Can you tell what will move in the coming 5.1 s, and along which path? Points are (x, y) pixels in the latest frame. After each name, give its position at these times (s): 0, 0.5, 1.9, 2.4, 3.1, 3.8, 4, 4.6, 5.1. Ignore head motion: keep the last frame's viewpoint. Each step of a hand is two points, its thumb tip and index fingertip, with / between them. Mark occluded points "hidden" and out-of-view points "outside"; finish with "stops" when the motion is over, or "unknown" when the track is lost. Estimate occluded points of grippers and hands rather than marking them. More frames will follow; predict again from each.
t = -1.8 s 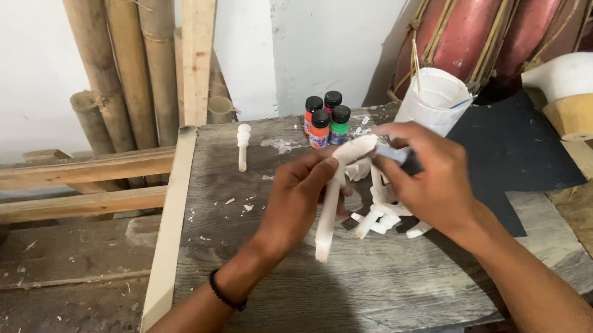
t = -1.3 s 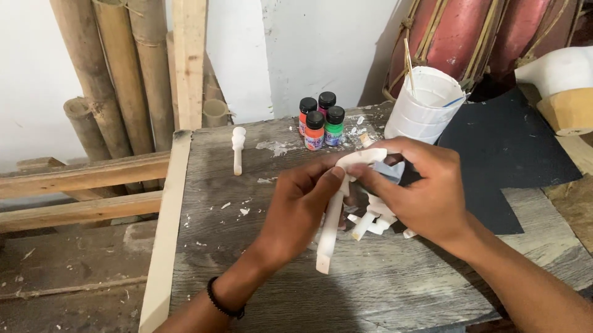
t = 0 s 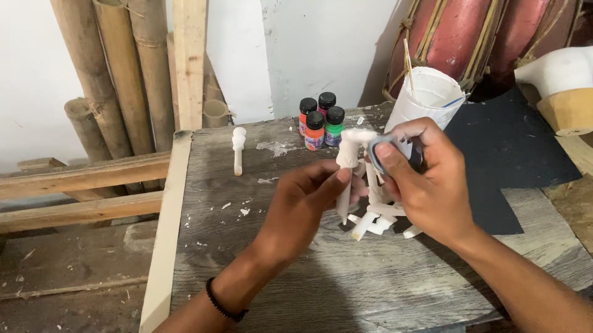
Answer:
white carved bent puppet arm: (347, 157) (361, 172) (362, 174) (356, 172) (358, 176) (349, 167) (347, 171) stops
folded gray sandpaper piece: (394, 151) (397, 161) (401, 166) (392, 163) (391, 173) (388, 167) (389, 170) (393, 166) (384, 181)
left hand: (350, 173)/(362, 183) (362, 189)/(375, 211) (364, 188)/(369, 220) (358, 186)/(358, 216) (361, 192)/(361, 217) (360, 187)/(354, 189) (362, 189)/(350, 194) (361, 193)/(348, 196) (354, 185)/(343, 199)
right hand: (382, 146)/(391, 150) (371, 161)/(392, 169) (373, 163)/(397, 163) (365, 162)/(390, 169) (365, 165)/(388, 166) (361, 166)/(383, 165) (360, 167)/(389, 170) (364, 167)/(395, 162) (353, 183)/(377, 179)

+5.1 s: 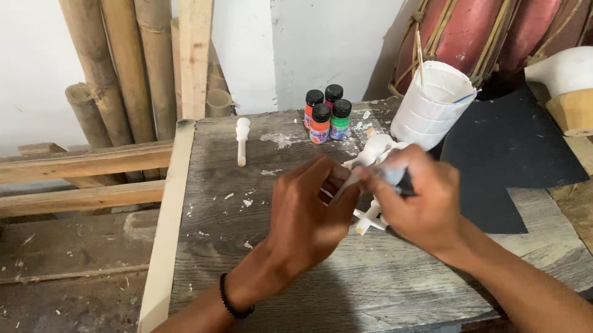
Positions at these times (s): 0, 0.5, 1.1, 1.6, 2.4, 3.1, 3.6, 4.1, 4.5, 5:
white carved bent puppet arm: (359, 165) (361, 163) (360, 164) (362, 161) (367, 165) (370, 159) (368, 161) (372, 160) (369, 158) (372, 164)
folded gray sandpaper piece: (393, 175) (392, 176) (399, 171) (399, 172) (414, 166) (402, 182) (405, 178) (485, 124) (437, 136) (415, 131)
left hand: (364, 177)/(351, 191) (354, 175)/(341, 185) (353, 179)/(343, 188) (355, 179)/(343, 188) (353, 180)/(337, 189) (358, 180)/(336, 188) (362, 181)/(348, 186) (367, 178)/(358, 181) (362, 171)/(355, 175) (358, 180)/(347, 170)
right hand: (360, 176)/(385, 172) (369, 171)/(388, 175) (366, 166)/(391, 169) (364, 169)/(387, 169) (380, 157)/(408, 164) (368, 178)/(389, 174) (372, 169)/(391, 169) (456, 109)/(480, 124) (423, 132)/(430, 137) (402, 129)/(385, 127)

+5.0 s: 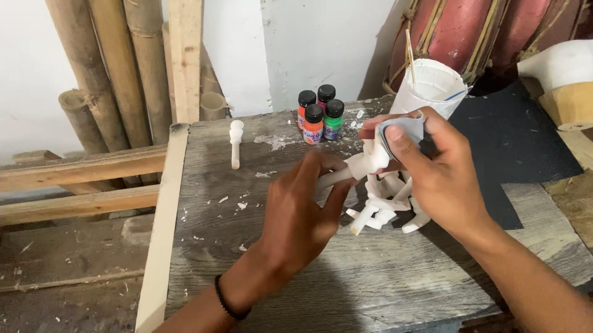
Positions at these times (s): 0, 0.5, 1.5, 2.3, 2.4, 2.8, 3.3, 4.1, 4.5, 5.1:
white carved bent puppet arm: (361, 165) (372, 171) (355, 165) (354, 163) (355, 163) (355, 161) stops
folded gray sandpaper piece: (403, 130) (407, 130) (388, 181) (388, 174) (394, 170) (392, 168) (388, 164) (407, 153) (384, 173) (410, 154)
left hand: (349, 181)/(337, 172) (358, 185)/(354, 193) (356, 187)/(346, 192) (352, 183)/(345, 192) (353, 181)/(343, 190) (352, 181)/(347, 184) (353, 179)/(347, 180) (351, 179)/(347, 183) stops
right hand: (389, 129)/(374, 127) (390, 130)/(390, 136) (365, 168)/(383, 183) (362, 167)/(375, 175) (372, 159)/(393, 167) (367, 157)/(384, 162) (368, 153)/(383, 157) (375, 143)/(400, 154) (364, 169)/(381, 169) (379, 142)/(405, 149)

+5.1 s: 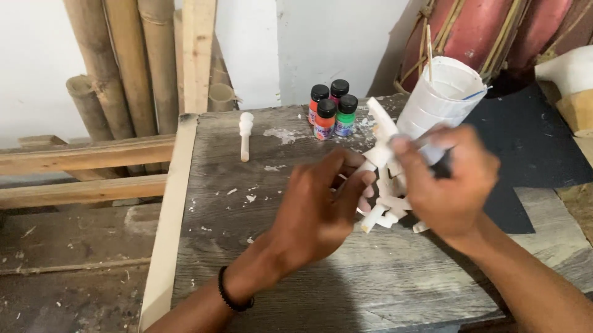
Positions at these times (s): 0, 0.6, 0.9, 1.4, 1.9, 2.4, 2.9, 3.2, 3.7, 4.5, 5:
folded gray sandpaper piece: (429, 153) (424, 158) (407, 173) (434, 159) (410, 179) (411, 182) (412, 172) (422, 164) (412, 180) (431, 154) (426, 141)
left hand: (370, 174)/(365, 182) (373, 178)/(366, 186) (369, 174)/(361, 186) (371, 176)/(365, 190) (372, 176)/(371, 188) (371, 176)/(371, 195) (369, 170)/(368, 199) (369, 169)/(365, 198) (369, 171)/(368, 202) (372, 171)/(368, 202) (359, 160)/(358, 174)
right hand: (397, 140)/(423, 147) (392, 148)/(421, 159) (377, 162)/(395, 169) (403, 148)/(436, 155) (385, 167)/(405, 171) (390, 167)/(400, 170) (381, 162)/(406, 167) (385, 156)/(413, 154) (384, 165)/(394, 163) (402, 146)/(436, 150) (409, 135)/(418, 138)

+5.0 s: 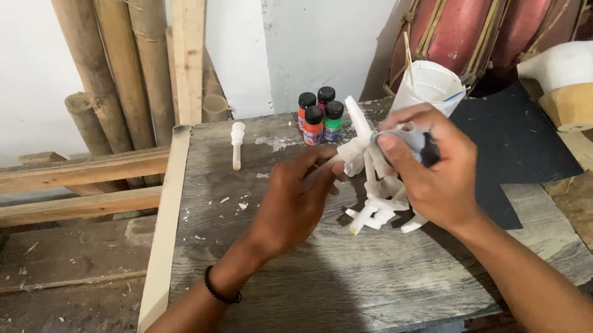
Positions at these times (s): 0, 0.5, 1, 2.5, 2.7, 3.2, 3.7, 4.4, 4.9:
white carved bent puppet arm: (351, 150) (351, 167) stops
folded gray sandpaper piece: (403, 143) (383, 162) (395, 164) (391, 168) (393, 166) (391, 161) (397, 158) (397, 155) (393, 169)
left hand: (340, 164)/(341, 178) (353, 184)/(356, 155) (354, 178)/(357, 166) (358, 184)/(352, 160) (356, 182)/(349, 159) (355, 181)/(349, 156) (356, 181)/(345, 161) (352, 177)/(343, 154) (354, 174)/(352, 164)
right hand: (386, 138)/(396, 140) (361, 160)/(377, 160) (370, 160)/(400, 166) (354, 174)/(368, 164) (355, 168)/(370, 163) (358, 164)/(368, 158) (364, 154)/(400, 162) (366, 149)/(398, 154) (365, 159)/(393, 170)

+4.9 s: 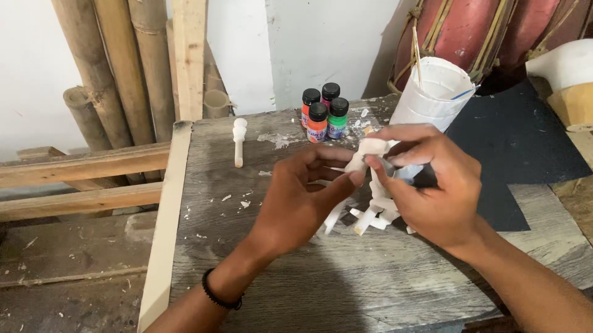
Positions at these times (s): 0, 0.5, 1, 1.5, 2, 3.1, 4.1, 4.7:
white carved bent puppet arm: (357, 165) (358, 172) (351, 193) (359, 191) (358, 194) (354, 193) (354, 190) (367, 182)
folded gray sandpaper piece: (403, 170) (408, 177) (397, 172) (402, 167) (405, 174) (400, 172) (405, 173) (416, 160)
left hand: (361, 174)/(359, 163) (362, 179)/(361, 150) (350, 166)/(355, 169) (347, 166)/(360, 149) (352, 170)/(365, 155) (350, 171)/(365, 155) (349, 167)/(360, 153) (373, 189)/(370, 167)
right hand: (373, 159)/(403, 171) (369, 166)/(397, 171) (367, 170)/(385, 163) (363, 169)/(381, 162) (377, 169)/(392, 171) (365, 169)/(390, 181) (369, 165)/(386, 171) (385, 153)/(419, 167)

